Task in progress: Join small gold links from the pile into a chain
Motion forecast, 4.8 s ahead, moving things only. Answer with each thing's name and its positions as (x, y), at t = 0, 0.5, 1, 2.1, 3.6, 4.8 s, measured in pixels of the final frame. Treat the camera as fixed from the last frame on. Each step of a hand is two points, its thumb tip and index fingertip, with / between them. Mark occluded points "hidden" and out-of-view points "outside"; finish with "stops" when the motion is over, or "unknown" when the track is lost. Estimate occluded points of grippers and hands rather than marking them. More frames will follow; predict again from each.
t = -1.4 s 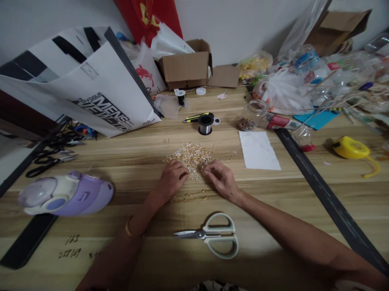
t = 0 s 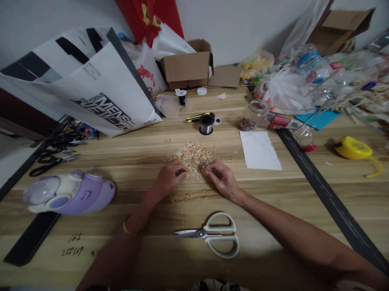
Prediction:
left hand: (186, 171)/(187, 174) (190, 173)/(189, 177) (189, 171)/(189, 175) (200, 179)/(198, 178) stops
right hand: (207, 172)/(207, 174) (207, 172)/(207, 174) (207, 171)/(207, 174) (205, 179)/(203, 180) stops

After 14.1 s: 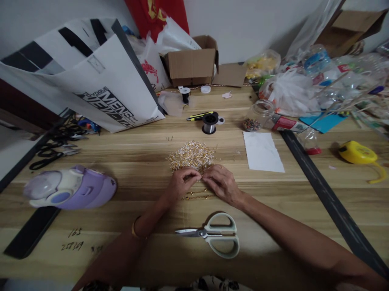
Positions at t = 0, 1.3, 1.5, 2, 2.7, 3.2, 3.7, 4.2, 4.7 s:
small cluster of joined gold links: (202, 172) (206, 168) (205, 167) stops
left hand: (200, 177)/(200, 180) (182, 174)/(183, 176) (179, 178)/(179, 182) (184, 175)/(182, 181) (192, 173)/(189, 174) (192, 176)/(190, 173) (192, 175)/(192, 174) (195, 177)/(198, 178) (196, 177)/(198, 178)
right hand: (205, 179)/(203, 180) (209, 173)/(208, 175) (208, 173)/(207, 175) (209, 173)/(208, 175) (209, 172)/(208, 175) (209, 173)/(208, 176) (208, 173)/(207, 175) (210, 171)/(209, 173) (210, 170)/(210, 173)

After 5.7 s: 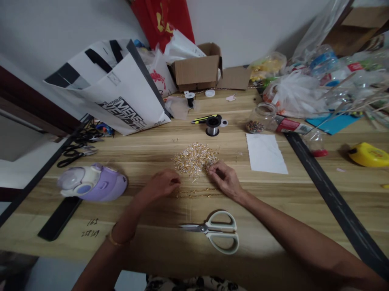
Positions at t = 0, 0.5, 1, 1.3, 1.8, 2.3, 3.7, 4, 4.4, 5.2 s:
gold chain with beads: (194, 194) (194, 195) (194, 195) (194, 196) (197, 196) (202, 196) stops
small cluster of joined gold links: (208, 167) (202, 175) (201, 177) (201, 177) (201, 177) (205, 174) (211, 162) (214, 160) stops
left hand: (179, 183)/(179, 185) (177, 194)/(179, 196) (175, 193)/(178, 198) (174, 191)/(175, 195) (194, 190)/(194, 195) (199, 191)/(197, 197) (188, 180)/(188, 185) (196, 179)/(195, 182) (200, 177)/(198, 181) (203, 173)/(205, 174)
right hand: (210, 172)/(210, 175) (206, 184)/(204, 187) (205, 186)/(203, 189) (205, 185)/(203, 188) (207, 184)/(204, 186) (208, 179)/(207, 181) (215, 166)/(216, 168) (218, 162)/(218, 165) stops

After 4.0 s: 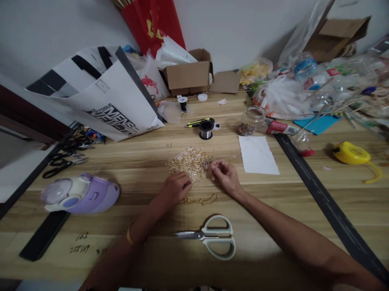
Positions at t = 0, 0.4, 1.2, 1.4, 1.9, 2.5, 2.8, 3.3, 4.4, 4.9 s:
small cluster of joined gold links: (207, 164) (208, 162) (208, 162) (208, 162) (208, 162) (211, 160) (214, 160) (213, 160) (208, 164) (207, 164)
left hand: (191, 184)/(190, 187) (194, 182)/(193, 186) (198, 178)/(200, 179) (197, 177)/(201, 175) (192, 173)/(195, 174) (195, 175)/(200, 170) (205, 182)/(209, 170) (197, 177)/(202, 172) (181, 173)/(194, 174) (186, 173)/(190, 173)
right hand: (211, 166)/(212, 170) (213, 165)/(213, 167) (212, 164)/(212, 167) (212, 164)/(212, 167) (212, 164)/(213, 167) (215, 161)/(217, 164) (218, 158)/(219, 162) (217, 159)/(218, 162) (211, 166)/(212, 168) (211, 167)/(211, 169)

